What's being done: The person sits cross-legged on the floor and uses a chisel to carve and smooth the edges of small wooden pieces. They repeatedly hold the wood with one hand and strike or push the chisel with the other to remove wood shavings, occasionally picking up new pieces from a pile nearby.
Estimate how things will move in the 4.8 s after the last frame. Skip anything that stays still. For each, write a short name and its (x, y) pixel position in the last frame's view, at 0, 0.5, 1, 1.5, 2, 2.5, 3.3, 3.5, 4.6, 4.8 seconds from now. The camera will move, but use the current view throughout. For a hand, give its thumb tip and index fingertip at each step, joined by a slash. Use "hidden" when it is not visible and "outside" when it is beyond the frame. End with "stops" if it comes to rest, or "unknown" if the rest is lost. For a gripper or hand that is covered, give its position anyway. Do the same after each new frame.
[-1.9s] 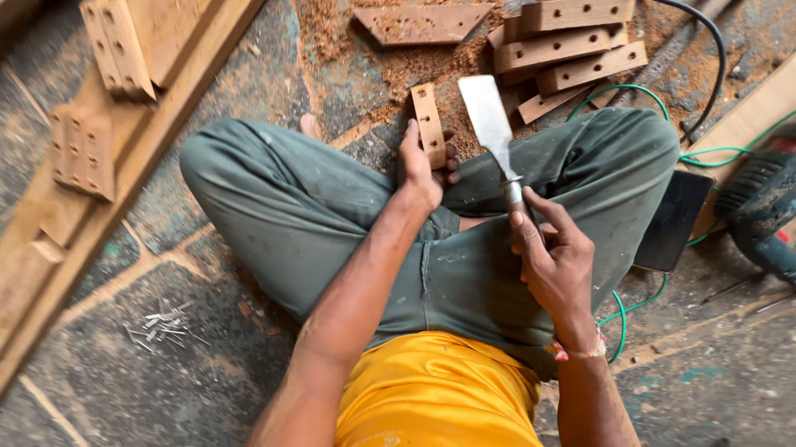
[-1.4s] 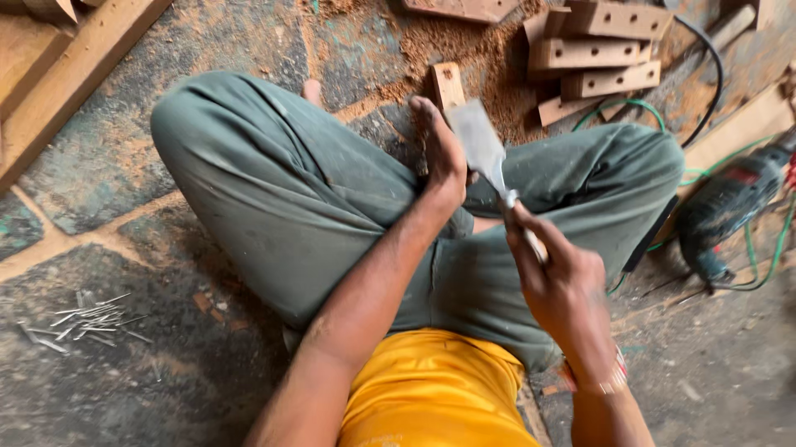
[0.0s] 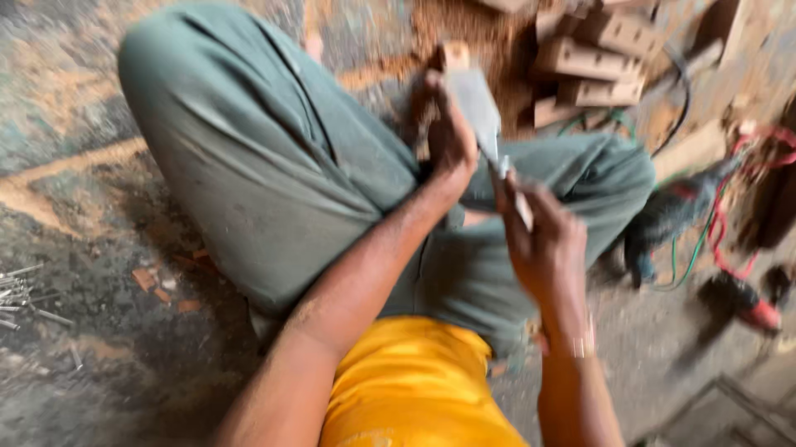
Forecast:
wide steel chisel with wooden handle: (495, 161) (498, 166) (506, 160) (521, 156) (509, 143) (510, 134) (499, 157) (500, 156) (541, 147) (571, 125)
small wooden block with drilled holes: (455, 75) (461, 71) (461, 81) (464, 86) (460, 88) (459, 86) (456, 81) (455, 80) (491, 60) (513, 69)
left hand: (439, 80)/(465, 108) (439, 73)/(467, 113) (443, 80)/(475, 108) (441, 76)/(454, 128) (440, 83)/(462, 103) (432, 79)/(468, 126) (437, 84)/(470, 126) (431, 74)/(466, 125) (467, 66)/(470, 117) (470, 79)/(477, 112)
right hand: (506, 194)/(510, 178) (511, 199)/(516, 177) (514, 195)/(519, 174) (523, 204)/(529, 182) (517, 187)/(524, 173) (513, 175)/(520, 159) (508, 187)/(514, 172) (505, 189)/(511, 173) (537, 192)/(557, 171) (544, 176)/(568, 160)

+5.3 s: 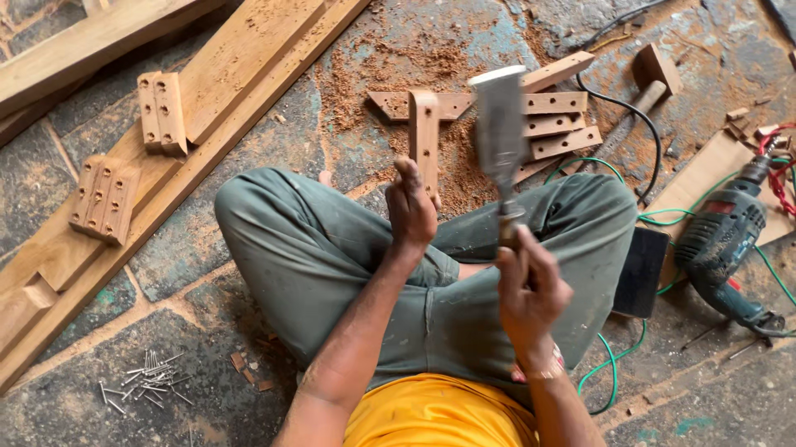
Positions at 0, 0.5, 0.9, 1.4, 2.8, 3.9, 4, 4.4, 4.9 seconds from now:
wide steel chisel with wooden handle: (506, 199) (511, 185) (509, 185) (547, 190) (531, 177) (477, 235) (476, 232) (476, 244) (470, 238)
small wooden block with drilled holes: (424, 143) (420, 149) (437, 151) (482, 125) (547, 127) stops
small wooden block with drilled holes: (173, 112) (173, 112) (173, 112) (173, 112) (211, 68) (437, 166) (438, 166) (449, 172) (447, 170)
left hand: (409, 163)/(432, 190) (371, 158)/(428, 179) (382, 153)/(447, 181) (471, 134)/(467, 138) (207, 77)/(214, 88) (435, 187)/(466, 193) (433, 187)/(470, 192) (449, 197)/(476, 195) (448, 193)/(472, 193)
right hand: (505, 244)/(522, 221) (501, 232)/(515, 211) (503, 229)/(517, 208) (512, 230)/(532, 209) (504, 225)/(527, 203) (486, 281)/(497, 246) (486, 279)/(495, 247) (490, 273)/(491, 248) (482, 267)/(480, 245)

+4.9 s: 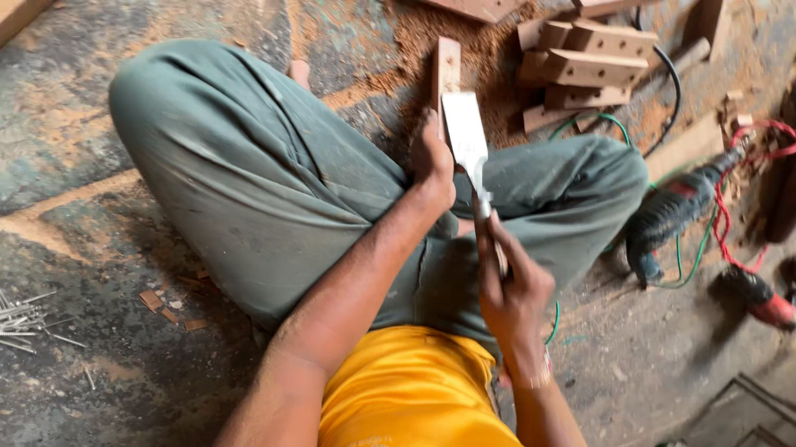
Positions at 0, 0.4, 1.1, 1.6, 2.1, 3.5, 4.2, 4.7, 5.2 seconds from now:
wide steel chisel with wooden handle: (480, 192) (477, 161) (480, 156) (481, 158) (483, 168) (516, 166) (502, 166) (480, 167) (483, 172)
small wooden block with drilled holes: (448, 82) (445, 81) (440, 81) (440, 85) (439, 87) (464, 58) (439, 87) (442, 112) (451, 86)
left hand: (430, 107)/(455, 111) (428, 106)/(457, 122) (419, 104)/(448, 121) (423, 105)/(451, 119) (423, 106)/(451, 115) (443, 92)/(418, 54) (421, 110)/(389, 93) (419, 100)/(436, 116) (429, 96)/(456, 129)
right hand: (487, 228)/(491, 203) (485, 197)/(492, 174) (482, 194)/(486, 179) (486, 194)/(491, 182) (485, 205)/(489, 188) (525, 222)/(531, 204) (509, 217)/(515, 198) (493, 213)/(501, 196) (493, 209)/(497, 191)

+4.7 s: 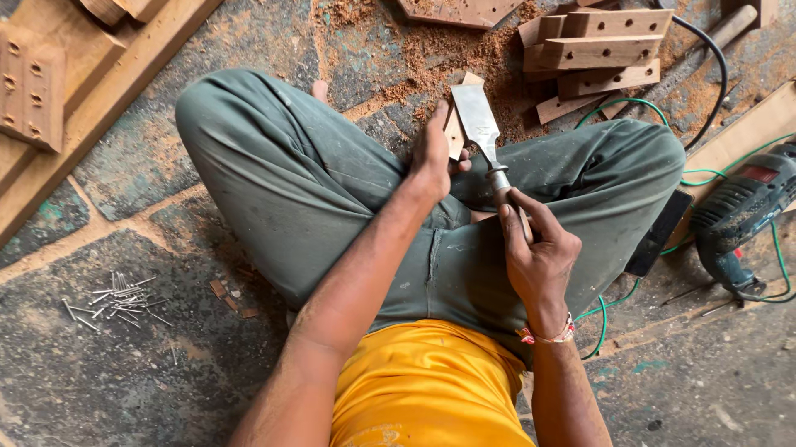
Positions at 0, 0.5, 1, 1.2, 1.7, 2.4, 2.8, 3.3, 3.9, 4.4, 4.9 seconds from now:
wide steel chisel with wooden handle: (494, 164) (493, 166) (490, 154) (497, 143) (500, 140) (501, 142) (496, 161) (501, 211) (542, 176) (535, 179) (526, 176)
small wooden block with drilled holes: (458, 118) (469, 97) (472, 96) (475, 94) (475, 94) (478, 95) (475, 103) (474, 95) (456, 57) (456, 67) (427, 100)
left hand: (445, 114)/(462, 128) (452, 109)/(483, 137) (454, 108)/(476, 130) (458, 112)/(481, 147) (460, 111)/(479, 139) (457, 109)/(479, 124) (440, 106)/(436, 107) (434, 107)/(428, 110) (432, 84)/(450, 102) (421, 107)/(423, 83) (448, 125)/(424, 125)
right hand: (511, 208)/(519, 191) (505, 200)/(508, 183) (497, 186)/(498, 173) (503, 191)/(508, 181) (510, 186)/(512, 179) (511, 181)/(515, 173) (509, 211)/(513, 196) (514, 250)/(516, 228) (555, 230)/(566, 211) (541, 231)/(553, 215) (533, 228)/(544, 211)

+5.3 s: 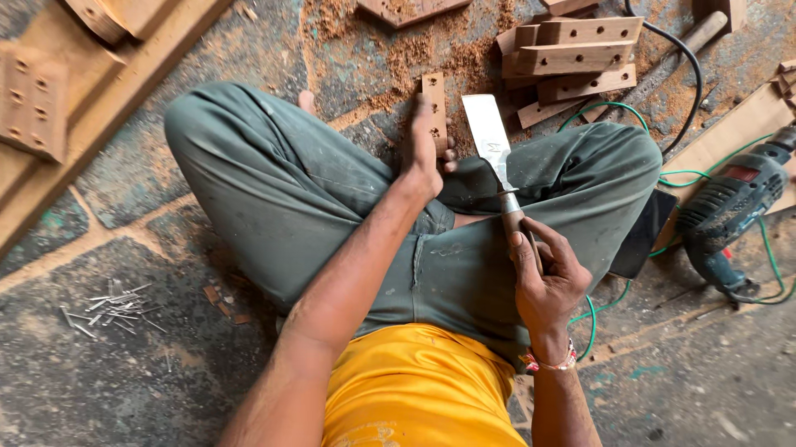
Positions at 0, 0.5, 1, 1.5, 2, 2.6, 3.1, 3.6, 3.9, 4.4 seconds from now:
wide steel chisel with wooden handle: (505, 186) (488, 197) (495, 187) (493, 182) (495, 192) (473, 168) (481, 153) (506, 174) (492, 215) (478, 201)
small wooden block with drilled holes: (434, 117) (456, 113) (464, 109) (460, 110) (461, 116) (455, 110) (457, 116) (447, 116) stops
left hand: (424, 107)/(450, 128) (425, 112)/(422, 111) (435, 111)/(437, 112) (428, 114)/(432, 116) (429, 115)/(425, 117) (427, 108)/(427, 112) (428, 113)/(428, 114) (410, 103)/(446, 106) (402, 104)/(451, 101) (412, 103)/(412, 103)
right hand: (521, 235)/(530, 219) (508, 245)/(512, 230) (519, 238)/(524, 223) (518, 220)/(522, 210) (513, 225)/(516, 209) (486, 193)/(492, 180) (493, 195)/(497, 187) (527, 224)/(537, 209) (514, 267)/(522, 250) (491, 248)/(496, 235)

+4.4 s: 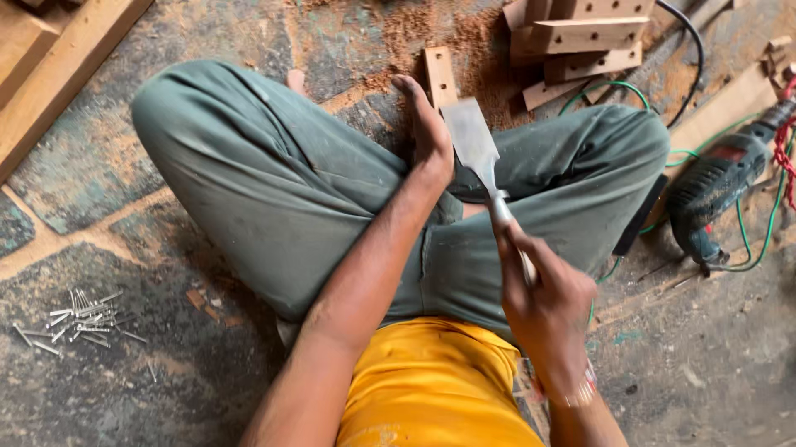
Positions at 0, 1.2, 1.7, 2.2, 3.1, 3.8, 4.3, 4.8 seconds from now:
wide steel chisel with wooden handle: (493, 192) (497, 193) (503, 171) (522, 159) (509, 159) (486, 144) (489, 157) (483, 133)
small wooden block with drilled holes: (442, 89) (441, 89) (439, 89) (450, 71) (423, 94) (437, 83) (439, 77) (436, 87)
left hand: (404, 78)/(399, 76) (401, 81)/(396, 79) (400, 79)/(403, 82) (430, 82)/(426, 52) (444, 92)/(429, 99) (419, 81)/(405, 76) (414, 76)/(411, 72) (407, 80)/(430, 91)
right hand: (508, 242)/(512, 228) (511, 247)/(518, 233) (519, 223)/(528, 209) (539, 213)/(545, 200) (526, 205)/(533, 191) (508, 182)/(514, 170) (505, 184)/(508, 172) (506, 179)/(507, 173)

